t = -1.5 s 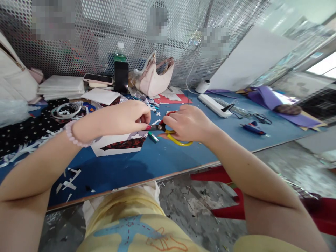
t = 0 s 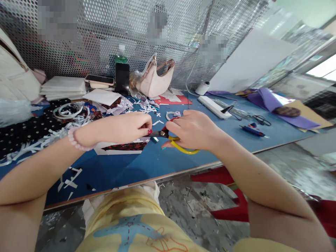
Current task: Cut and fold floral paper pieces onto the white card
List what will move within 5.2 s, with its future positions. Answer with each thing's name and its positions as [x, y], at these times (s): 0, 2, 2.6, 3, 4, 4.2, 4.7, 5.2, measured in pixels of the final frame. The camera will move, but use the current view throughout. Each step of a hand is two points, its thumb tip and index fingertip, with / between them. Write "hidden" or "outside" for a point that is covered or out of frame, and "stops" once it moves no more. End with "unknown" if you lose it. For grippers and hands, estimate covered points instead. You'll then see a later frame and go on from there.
scissors with red and yellow handles: [168, 136] [158, 117] [154, 112] [159, 111] [151, 112] stops
white card with dark floral paper: [123, 142] [114, 122] stops
left hand: [149, 129]/[144, 134] [109, 122]/[110, 119] [110, 120]/[107, 119] [110, 120]/[107, 120] [109, 121]/[105, 120] stops
right hand: [159, 143]/[170, 130] [152, 124]/[160, 114] [149, 117]/[157, 109] [152, 116]/[161, 108] [146, 116]/[154, 109] stops

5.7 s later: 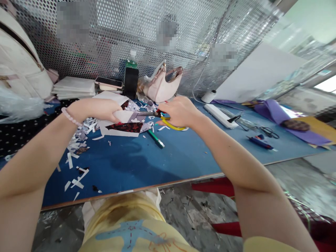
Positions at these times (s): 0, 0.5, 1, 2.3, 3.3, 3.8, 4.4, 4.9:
right hand: [155, 121]/[161, 112] [151, 120]/[159, 111] [151, 120]/[159, 112] [157, 122]/[163, 114] [154, 120]/[162, 112] [151, 121]/[159, 111] [150, 121]/[157, 110] [148, 122]/[156, 110]

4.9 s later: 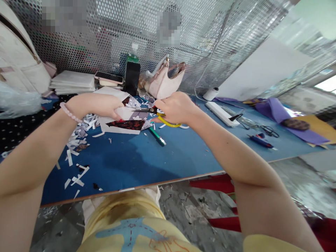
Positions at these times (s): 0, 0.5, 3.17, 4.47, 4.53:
scissors with red and yellow handles: [157, 113] [162, 112] [146, 101] [162, 118] [163, 119]
white card with dark floral paper: [123, 121] [124, 121] [141, 123] [150, 131] [150, 131]
right hand: [150, 119]/[158, 107] [155, 115]/[162, 108] [133, 102]/[142, 105] [157, 124]/[165, 117] [158, 124]/[167, 117]

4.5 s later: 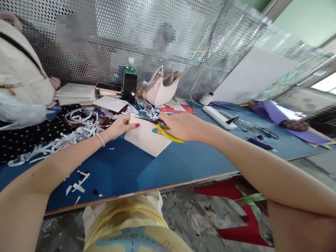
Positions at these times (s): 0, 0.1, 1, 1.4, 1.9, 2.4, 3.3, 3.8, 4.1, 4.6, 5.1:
scissors with red and yellow handles: [159, 125] [159, 125] [156, 125] [156, 125] [157, 126] [157, 126] [162, 122] [152, 122] [153, 121] [153, 119] [152, 124]
white card with dark floral paper: [148, 137] [148, 137] [147, 137] [147, 137] [147, 137] [147, 137] [149, 136] [144, 139] [143, 136] [132, 142] [137, 144]
left hand: [140, 126]/[139, 125] [140, 126]/[138, 125] [140, 126]/[139, 125] [140, 126]/[139, 126] [140, 126]/[139, 126] [140, 126]/[139, 126] [140, 126]/[139, 125] [136, 117]/[134, 118] [133, 117]/[132, 117] [135, 114]/[130, 114] [140, 118]/[135, 116]
right hand: [154, 130]/[162, 123] [155, 130]/[163, 123] [153, 129]/[162, 124] [153, 130]/[162, 124] [155, 130]/[163, 125] [154, 130]/[163, 125] [156, 125]/[163, 129] [148, 124]/[151, 127] [150, 127]/[154, 126] [153, 122]/[156, 118] [151, 122]/[157, 117]

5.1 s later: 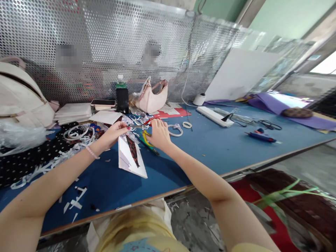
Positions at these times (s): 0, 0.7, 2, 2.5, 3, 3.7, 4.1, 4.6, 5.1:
scissors with red and yellow handles: [145, 133] [142, 135] [140, 139] [139, 140] [140, 139] [148, 134] [153, 131] stops
white card with dark floral paper: [131, 154] [122, 158] [122, 160] [121, 159] [107, 134] [114, 141] stops
left hand: [131, 130]/[126, 128] [133, 129]/[131, 130] [113, 141]/[108, 143] [117, 144]/[112, 145] [110, 117]/[115, 112] [126, 129]/[127, 130] [124, 125]/[124, 128] [123, 129]/[124, 132] [122, 126]/[119, 129]
right hand: [144, 132]/[149, 126] [140, 137]/[144, 129] [140, 142]/[143, 140] [138, 143]/[140, 142] [135, 141]/[141, 139] [142, 136]/[145, 132] [149, 136]/[151, 131] [151, 136]/[153, 131] [152, 136]/[157, 131]

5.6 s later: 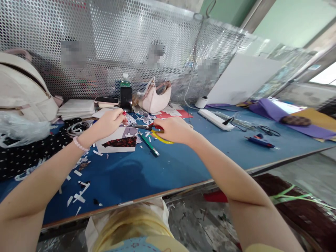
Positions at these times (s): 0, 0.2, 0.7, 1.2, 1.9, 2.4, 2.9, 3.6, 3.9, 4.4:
scissors with red and yellow handles: [153, 130] [147, 130] [145, 130] [145, 130] [144, 130] [143, 130] [143, 129] [151, 125] [154, 130] [151, 130]
right hand: [152, 132]/[156, 128] [147, 133]/[152, 128] [145, 133]/[150, 127] [144, 134]/[149, 126] [142, 133]/[146, 126] [140, 135]/[147, 125] [141, 133]/[147, 124] [146, 130]/[152, 128] [150, 134]/[155, 126] [146, 135]/[154, 125]

